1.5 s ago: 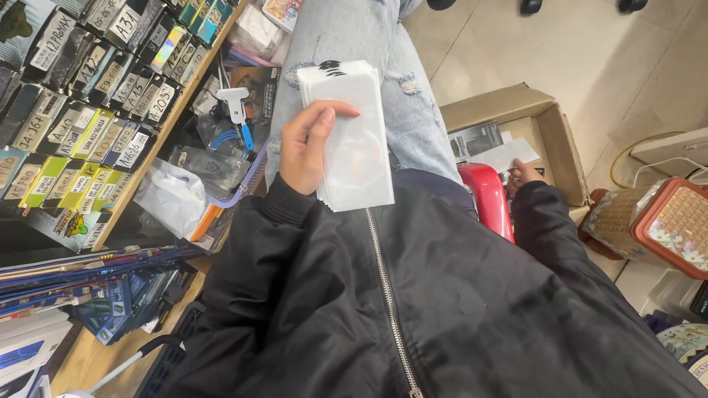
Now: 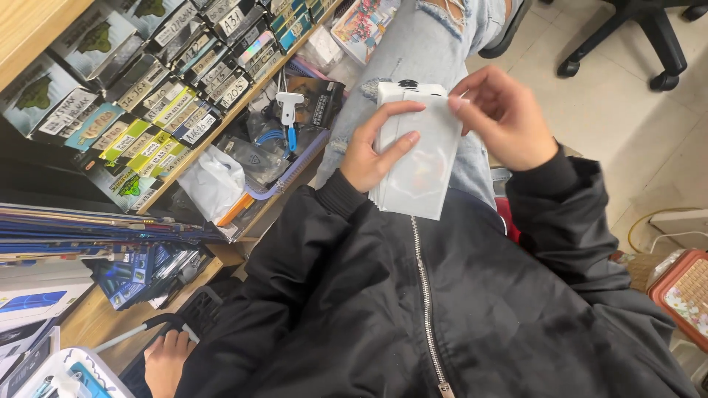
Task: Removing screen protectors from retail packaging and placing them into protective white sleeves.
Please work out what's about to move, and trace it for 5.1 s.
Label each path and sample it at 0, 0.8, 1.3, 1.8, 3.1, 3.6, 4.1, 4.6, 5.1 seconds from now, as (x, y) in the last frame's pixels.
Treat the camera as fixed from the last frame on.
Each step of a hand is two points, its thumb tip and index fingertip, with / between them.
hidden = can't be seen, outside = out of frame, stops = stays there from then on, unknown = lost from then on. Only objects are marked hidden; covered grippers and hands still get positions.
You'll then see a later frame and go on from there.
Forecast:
stack of white sleeved screen protectors: (398, 144) (399, 153) stops
white protective sleeve: (424, 157) (431, 132) (424, 147) (428, 148) (425, 144) (422, 145) (412, 136) (419, 141) (420, 140)
black HD Glass gorilla screen protector: hidden hidden hidden (431, 137) (484, 71) (456, 87) (440, 64) (454, 75) (453, 75)
left hand: (414, 133)/(422, 109) (421, 148)/(419, 128) (424, 154)/(424, 129) (424, 154)/(424, 129) (411, 134)/(423, 134) (413, 136)/(424, 141) (397, 118)/(413, 123) (405, 122)/(413, 139) (404, 124)/(413, 139)
right hand: (451, 101)/(456, 97) (461, 66)/(457, 68) (445, 83)/(443, 90) (448, 78)/(451, 86) (530, 57)/(517, 43) (491, 63)/(539, 16) (446, 118)/(434, 74) (482, 96)/(457, 60) (465, 104)/(447, 64)

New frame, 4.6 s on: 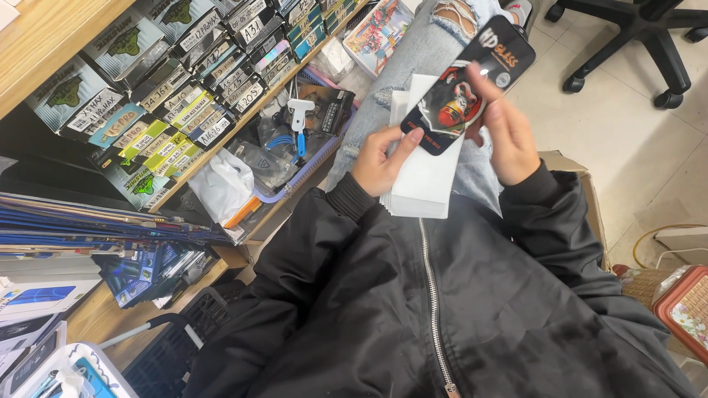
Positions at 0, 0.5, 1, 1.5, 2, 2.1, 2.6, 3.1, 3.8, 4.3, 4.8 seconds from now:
white protective sleeve: (431, 147) (433, 147) (433, 147) (431, 147) (431, 147) (432, 148) (426, 142) (431, 147) (421, 136) (430, 146) (428, 145)
black HD Glass gorilla screen protector: (468, 85) (467, 85) (473, 89) (470, 86) (472, 85) (474, 87) (463, 74) (475, 85) (450, 64) (470, 82) (471, 80)
left hand: (419, 129)/(426, 145) (418, 130)/(425, 145) (423, 136)/(425, 153) (422, 135)/(433, 141) (423, 134)/(428, 148) (425, 136)/(431, 147) (419, 125)/(426, 142) (424, 137)/(431, 143) (407, 123)/(407, 142) (422, 136)/(431, 143) (422, 132)/(432, 136)
right hand: (495, 105)/(471, 71) (478, 112)/(461, 74) (501, 96)/(479, 65) (466, 109)/(462, 64) (475, 115)/(434, 100) (497, 101)/(462, 72) (453, 131)/(434, 93) (522, 89)/(506, 48) (453, 136)/(420, 127) (508, 88)/(542, 33) (442, 149)/(417, 127)

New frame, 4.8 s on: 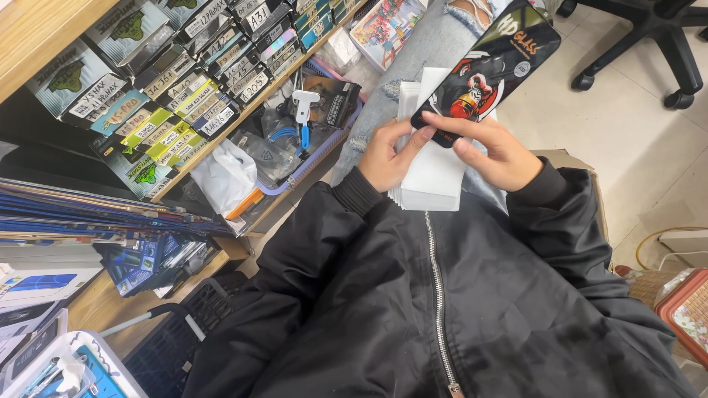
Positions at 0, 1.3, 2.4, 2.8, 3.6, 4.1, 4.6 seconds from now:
white protective sleeve: (438, 140) (440, 142) (443, 142) (441, 151) (435, 162) (434, 163) (437, 167)
black HD Glass gorilla screen protector: (486, 74) (487, 76) (489, 79) (480, 92) (564, 15) (508, 39) (478, 81)
right hand: (452, 145)/(427, 122) (471, 124)/(442, 103) (489, 98)/(487, 95) (486, 105)/(484, 110) (566, 30)/(560, 12) (510, 63)/(504, 60) (494, 85)/(489, 53)

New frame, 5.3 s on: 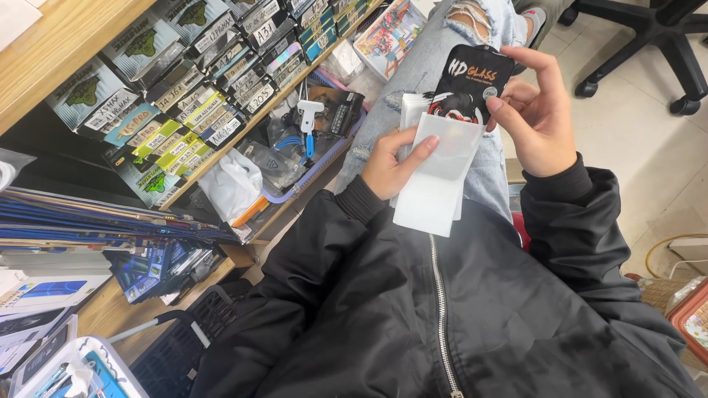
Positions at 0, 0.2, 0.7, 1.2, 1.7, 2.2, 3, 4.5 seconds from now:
white protective sleeve: (438, 175) (437, 175) (435, 175) (434, 175) (436, 174) (437, 172) (442, 156) (589, 148)
black HD Glass gorilla screen protector: (459, 116) (457, 117) (452, 128) (438, 155) (438, 159) (438, 159) (442, 155) hidden
right hand: (488, 100)/(505, 54) (488, 101)/(503, 49) (479, 113)/(489, 67) (461, 140)/(465, 91) (456, 141)/(456, 89) (462, 135)/(465, 94) (466, 124)/(468, 86) (614, 145)/(610, 144)

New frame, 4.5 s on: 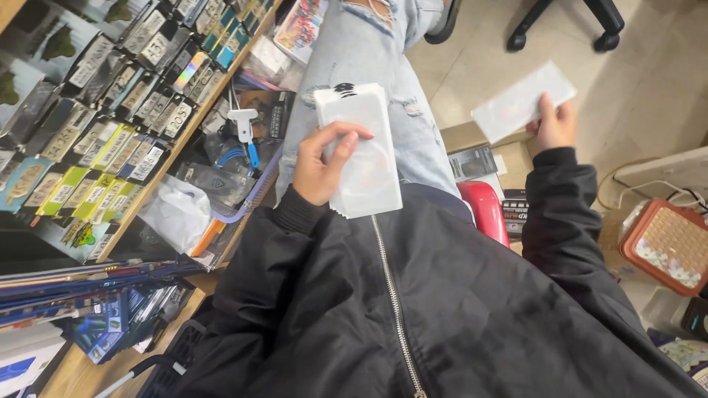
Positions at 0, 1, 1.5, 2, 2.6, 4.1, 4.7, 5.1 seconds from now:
white protective sleeve: (364, 155) (364, 151) (372, 153) (381, 128) (381, 133) (390, 138) (373, 127) (362, 125)
black HD Glass gorilla screen protector: hidden hidden hidden hidden hidden (445, 55) (407, 79) (389, 85)
left hand: (354, 134)/(368, 140) (350, 130)/(370, 116) (360, 137)/(368, 127) (357, 137)/(338, 87) (370, 150)/(364, 128) (374, 153)/(373, 146) (357, 138)/(371, 140) (355, 137)/(359, 155)
right hand: (545, 94)/(541, 94) (492, 185)/(499, 192) (456, 53)/(443, 64) (411, 75)/(421, 79) (403, 76)/(395, 69) (478, 27)/(473, 43) (445, 46)/(428, 51) (419, 66)/(448, 2)

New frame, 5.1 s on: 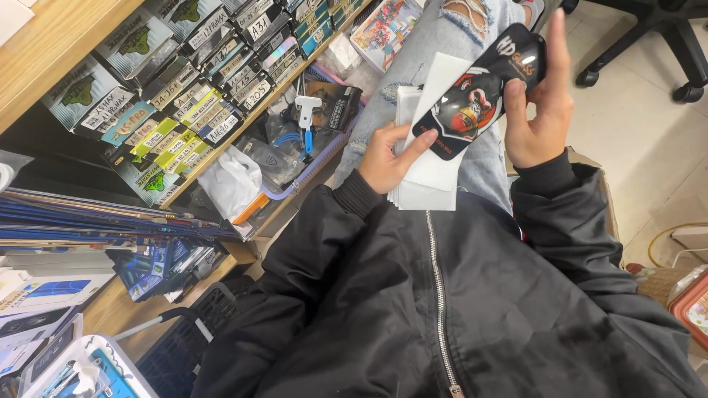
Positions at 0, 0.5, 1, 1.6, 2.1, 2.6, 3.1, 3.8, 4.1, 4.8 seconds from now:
white protective sleeve: (441, 126) (425, 108) (442, 127) (439, 121) (442, 123) (444, 124) (441, 122) (438, 121) (434, 116) (433, 116)
black HD Glass gorilla screen protector: (479, 92) (451, 67) (481, 89) (481, 84) (482, 88) (486, 87) (481, 84) (478, 84) (470, 78) (473, 77)
left hand: (433, 136)/(429, 154) (416, 111)/(424, 133) (433, 136)/(429, 154) (431, 132)/(432, 149) (435, 134)/(437, 147) (437, 135)/(441, 144) (433, 132)/(434, 146) (432, 130)/(419, 155) (425, 126)/(426, 146) (425, 122)/(425, 145)
right hand: (514, 78)/(559, 22) (450, 143)/(424, 119) (550, 77)/(559, 28) (481, 121)/(453, 99) (485, 106)/(474, 64) (468, 133)/(444, 107) (500, 100)/(499, 54) (526, 77)/(542, 29) (484, 106)/(486, 59) (473, 128)/(452, 117)

